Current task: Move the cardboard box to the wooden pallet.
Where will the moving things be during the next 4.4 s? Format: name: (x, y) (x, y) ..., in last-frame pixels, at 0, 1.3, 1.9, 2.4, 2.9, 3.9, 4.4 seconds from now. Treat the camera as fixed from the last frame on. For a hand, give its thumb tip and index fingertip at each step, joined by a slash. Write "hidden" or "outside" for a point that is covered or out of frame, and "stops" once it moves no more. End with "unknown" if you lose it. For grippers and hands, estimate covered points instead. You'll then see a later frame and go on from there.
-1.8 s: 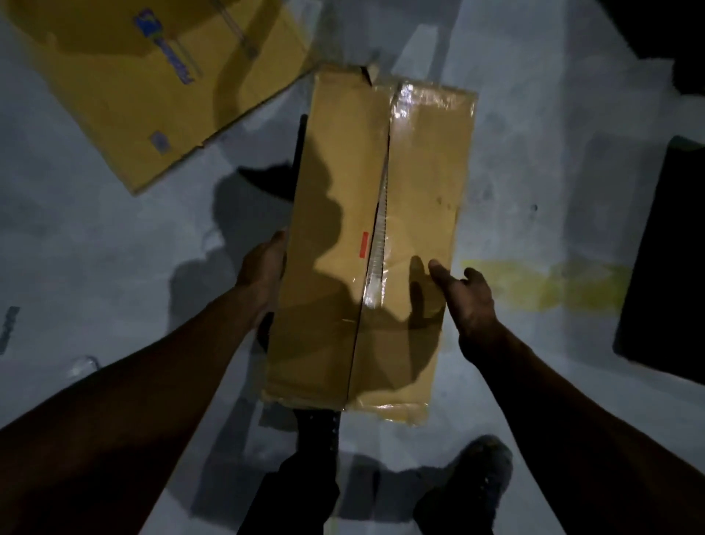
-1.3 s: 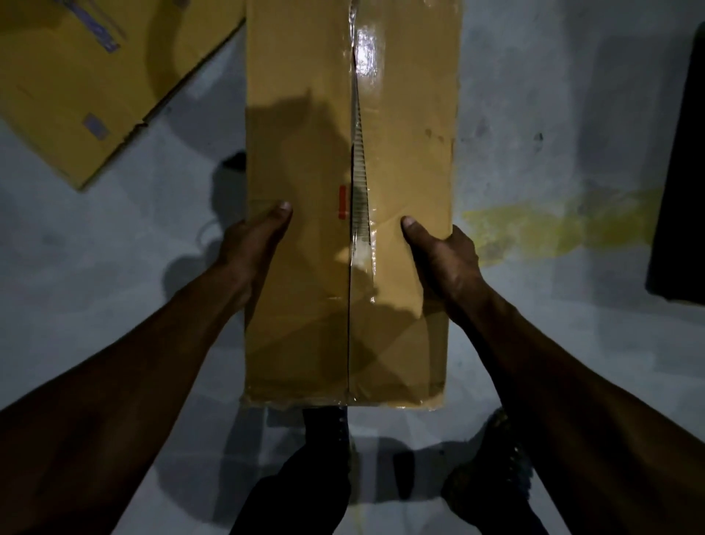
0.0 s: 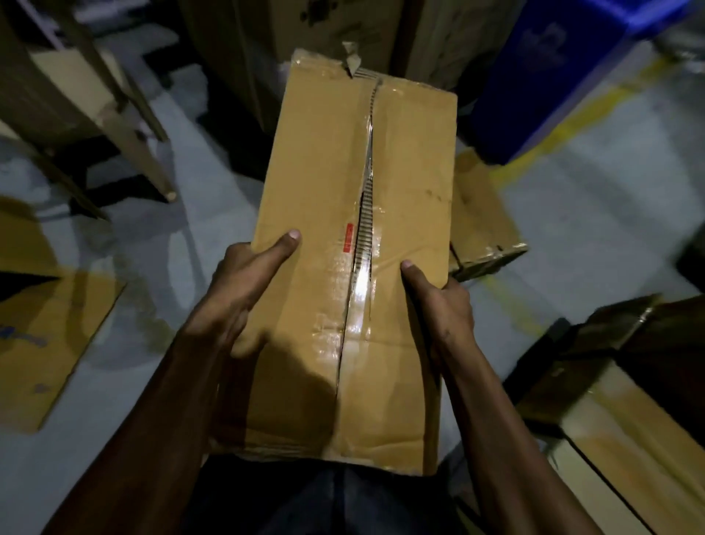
cardboard box with torn seam: (352, 265) outside outside outside outside outside outside
left hand: (296, 231)/(287, 256) outside outside outside outside outside outside
right hand: (408, 257)/(424, 268) outside outside outside outside outside outside

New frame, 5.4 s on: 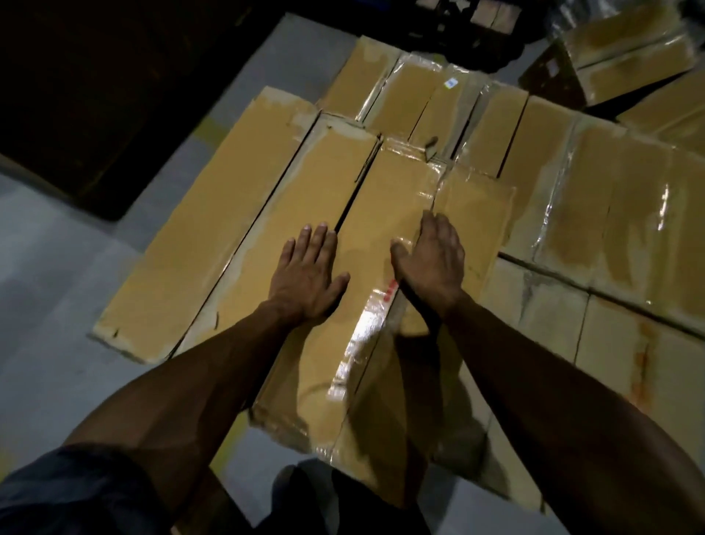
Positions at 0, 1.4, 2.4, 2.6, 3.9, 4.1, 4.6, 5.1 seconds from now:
cardboard box with torn seam: (386, 303) (401, 331) (399, 279) (395, 279) (351, 301) stops
left hand: (347, 270)/(328, 227) (338, 254)/(331, 224) (312, 338)/(300, 301) (265, 442)/(256, 415) outside outside outside outside
right hand: (397, 236)/(433, 207) (370, 160)/(398, 142) (339, 404)/(361, 363) (315, 479)/(334, 443) outside outside outside outside

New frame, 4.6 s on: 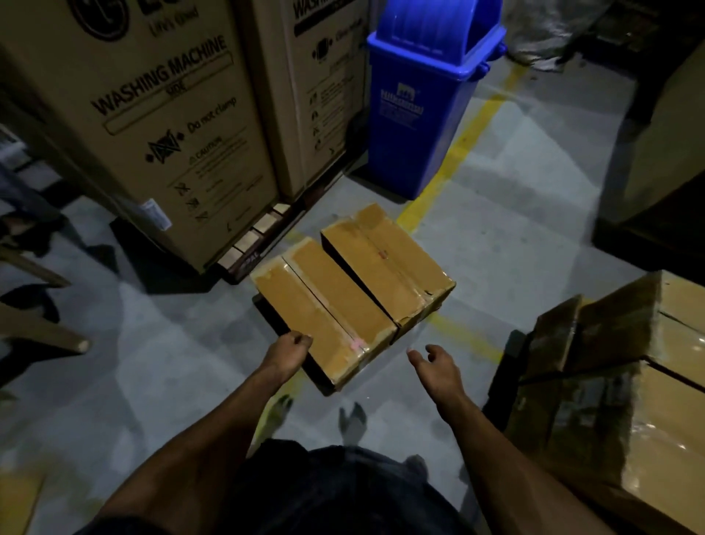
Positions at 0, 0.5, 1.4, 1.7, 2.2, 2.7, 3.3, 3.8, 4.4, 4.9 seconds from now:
cardboard box with pink sticker: (322, 311) (322, 311) (322, 311) (322, 311) (325, 312) (327, 320) (319, 342) (313, 342) (303, 334) (280, 331)
left hand: (310, 334)/(309, 343) (227, 291)/(229, 300) (277, 200)/(283, 195) (306, 225)/(315, 222) (333, 271)/(336, 265) (339, 284)/(343, 271) (324, 307)/(328, 299) (322, 310)/(318, 301) (317, 282)/(323, 268) (292, 250)/(282, 231)
right hand: (410, 348)/(427, 346) (322, 325)/(346, 332) (288, 267)/(313, 289) (285, 282)/(293, 306) unknown

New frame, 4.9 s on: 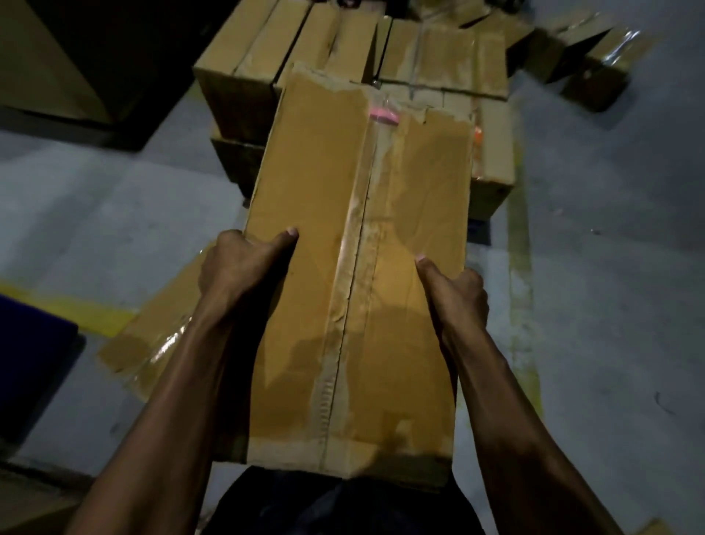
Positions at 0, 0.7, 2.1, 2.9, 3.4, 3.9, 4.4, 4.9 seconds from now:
cardboard box with pink sticker: (355, 276) (436, 179) (421, 90) (415, 99) (415, 91) (416, 86) (415, 89) (410, 93)
left hand: (295, 224)/(268, 257) (416, 105)/(374, 93) (407, 30)/(383, 25) (402, 59)/(374, 54) (387, 84)/(371, 78) (388, 88)/(373, 90) (380, 98)/(371, 99) (375, 101)/(366, 103)
right hand: (423, 252)/(444, 271) (521, 123)/(530, 152) (468, 42)/(476, 61) unknown

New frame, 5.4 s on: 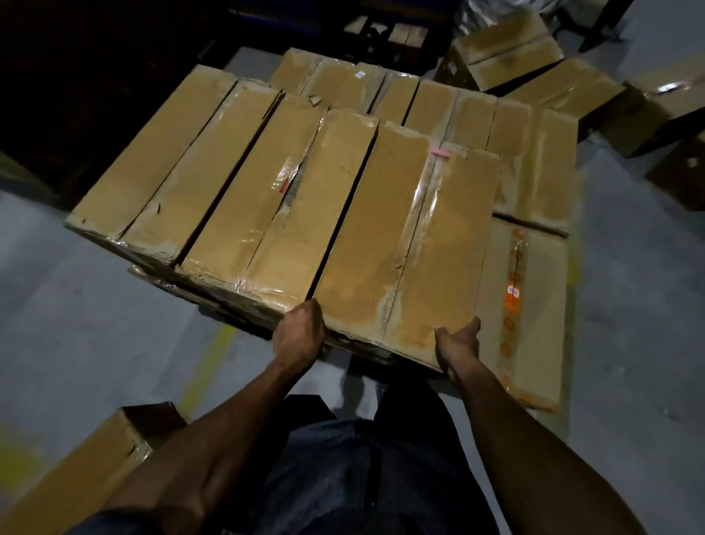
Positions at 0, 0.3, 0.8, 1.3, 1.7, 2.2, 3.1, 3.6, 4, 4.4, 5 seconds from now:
left hand: (316, 313)/(315, 319) (316, 310)/(312, 295) (305, 319)/(315, 281) (308, 321)/(315, 286) (315, 326)/(306, 319) (254, 403)/(247, 391) outside outside outside outside outside
right hand: (442, 327)/(479, 320) (438, 328)/(475, 320) (439, 330)/(475, 319) (437, 331)/(477, 318) (420, 359)/(430, 351) (355, 397)/(379, 371) outside outside outside outside outside

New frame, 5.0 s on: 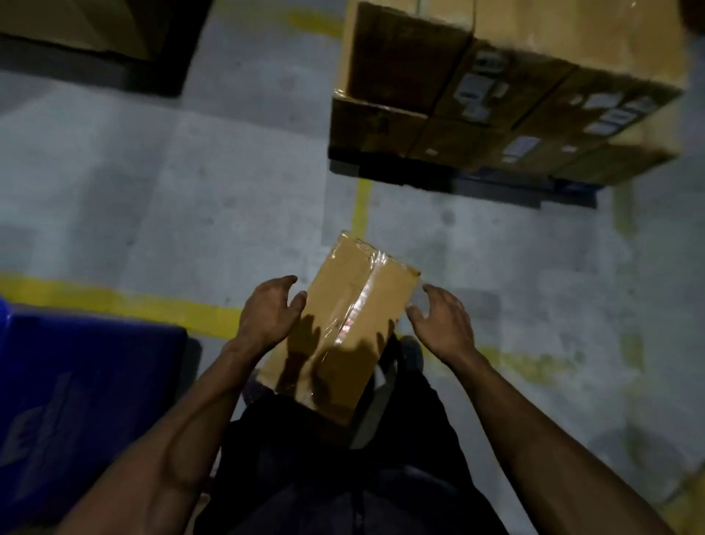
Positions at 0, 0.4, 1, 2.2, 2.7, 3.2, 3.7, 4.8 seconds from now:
cardboard box with red label: (344, 325) (344, 325) (344, 320) (421, 286) (688, 214) outside outside outside
left hand: (303, 292)/(290, 280) (310, 273)/(300, 271) (323, 287)/(313, 297) (408, 238)/(367, 256) outside/(595, 125) outside outside outside
right hand: (410, 304)/(428, 286) (401, 313)/(424, 311) (372, 325)/(389, 337) (477, 288)/(482, 307) outside outside outside outside

